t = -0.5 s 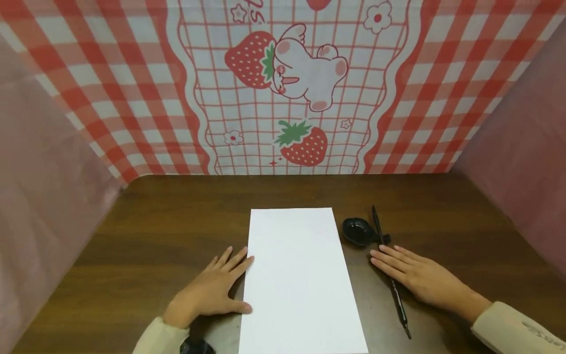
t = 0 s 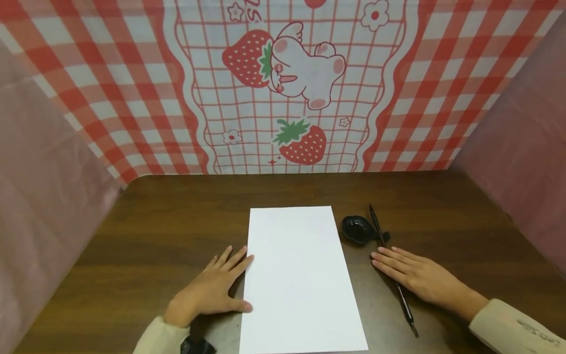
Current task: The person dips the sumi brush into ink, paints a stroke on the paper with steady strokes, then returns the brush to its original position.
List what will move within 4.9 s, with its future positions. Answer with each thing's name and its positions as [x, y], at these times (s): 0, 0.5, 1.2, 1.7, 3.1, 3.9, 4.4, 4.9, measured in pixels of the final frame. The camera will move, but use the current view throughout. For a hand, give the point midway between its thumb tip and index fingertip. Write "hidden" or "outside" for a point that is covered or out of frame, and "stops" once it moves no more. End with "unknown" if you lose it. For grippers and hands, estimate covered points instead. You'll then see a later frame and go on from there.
black sumi brush: [392, 267] [390, 268] [392, 266] [394, 258] [404, 215] [395, 178] [379, 179] [376, 182]
right hand: [387, 265] [388, 263] [390, 260] [392, 250] [392, 215] [389, 182] [376, 183] [374, 185]

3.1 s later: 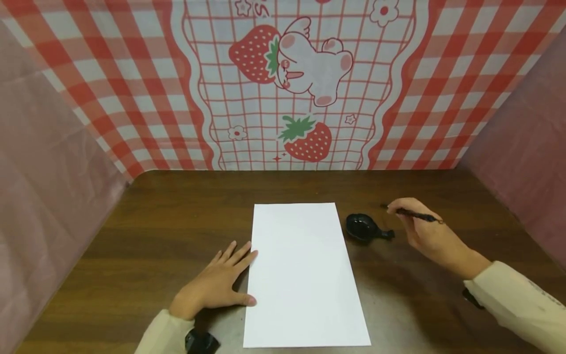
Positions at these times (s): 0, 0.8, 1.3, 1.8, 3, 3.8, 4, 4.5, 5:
black sumi brush: [410, 213] [401, 176] [385, 178] [382, 180] [376, 182] [388, 182] [387, 178] [392, 183] [392, 183]
right hand: [398, 214] [395, 180] [382, 181] [379, 183] [374, 187] [385, 186] [385, 183] [390, 186] [392, 185]

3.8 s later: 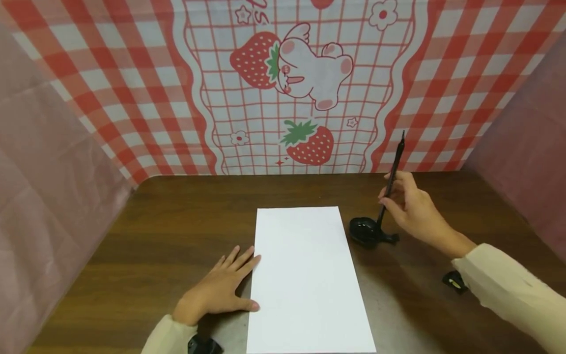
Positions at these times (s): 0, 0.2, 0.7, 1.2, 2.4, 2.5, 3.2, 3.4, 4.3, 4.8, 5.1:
black sumi brush: [390, 185] [389, 181] [394, 185] [395, 185] [397, 187] [399, 187] [400, 183] [397, 185] [401, 186] [404, 181] [400, 177]
right hand: [388, 189] [387, 186] [393, 189] [394, 188] [397, 189] [399, 187] [399, 185] [397, 187] [398, 192] [400, 186] [397, 183]

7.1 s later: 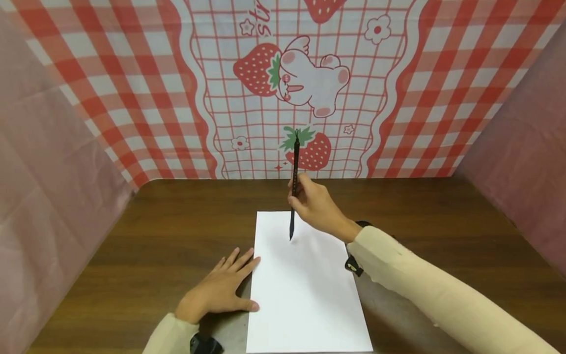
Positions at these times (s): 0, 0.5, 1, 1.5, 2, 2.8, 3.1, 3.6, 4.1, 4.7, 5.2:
black sumi brush: [294, 188] [277, 193] [270, 198] [269, 200] [270, 199] [269, 202] stops
right hand: [294, 192] [277, 197] [271, 201] [270, 204] [270, 203] [270, 206] [270, 207] stops

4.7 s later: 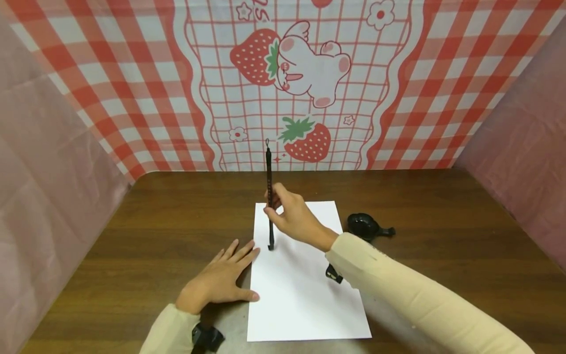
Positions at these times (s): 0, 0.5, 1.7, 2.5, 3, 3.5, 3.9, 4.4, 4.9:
black sumi brush: [270, 198] [271, 198] [273, 198] [278, 198] [281, 198] [285, 198] [291, 198] [298, 198] [305, 198]
right hand: [271, 203] [271, 203] [275, 204] [279, 204] [282, 204] [287, 204] [291, 203] [298, 204] [304, 204]

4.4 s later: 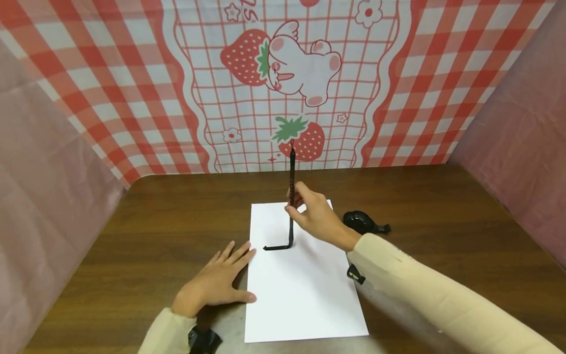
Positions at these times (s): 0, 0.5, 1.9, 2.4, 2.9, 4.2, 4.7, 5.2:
black sumi brush: [292, 197] [299, 196] [316, 196] [320, 195] [324, 195] [327, 196] stops
right hand: [292, 203] [298, 203] [315, 202] [319, 201] [322, 201] [326, 201] [329, 201] [331, 201]

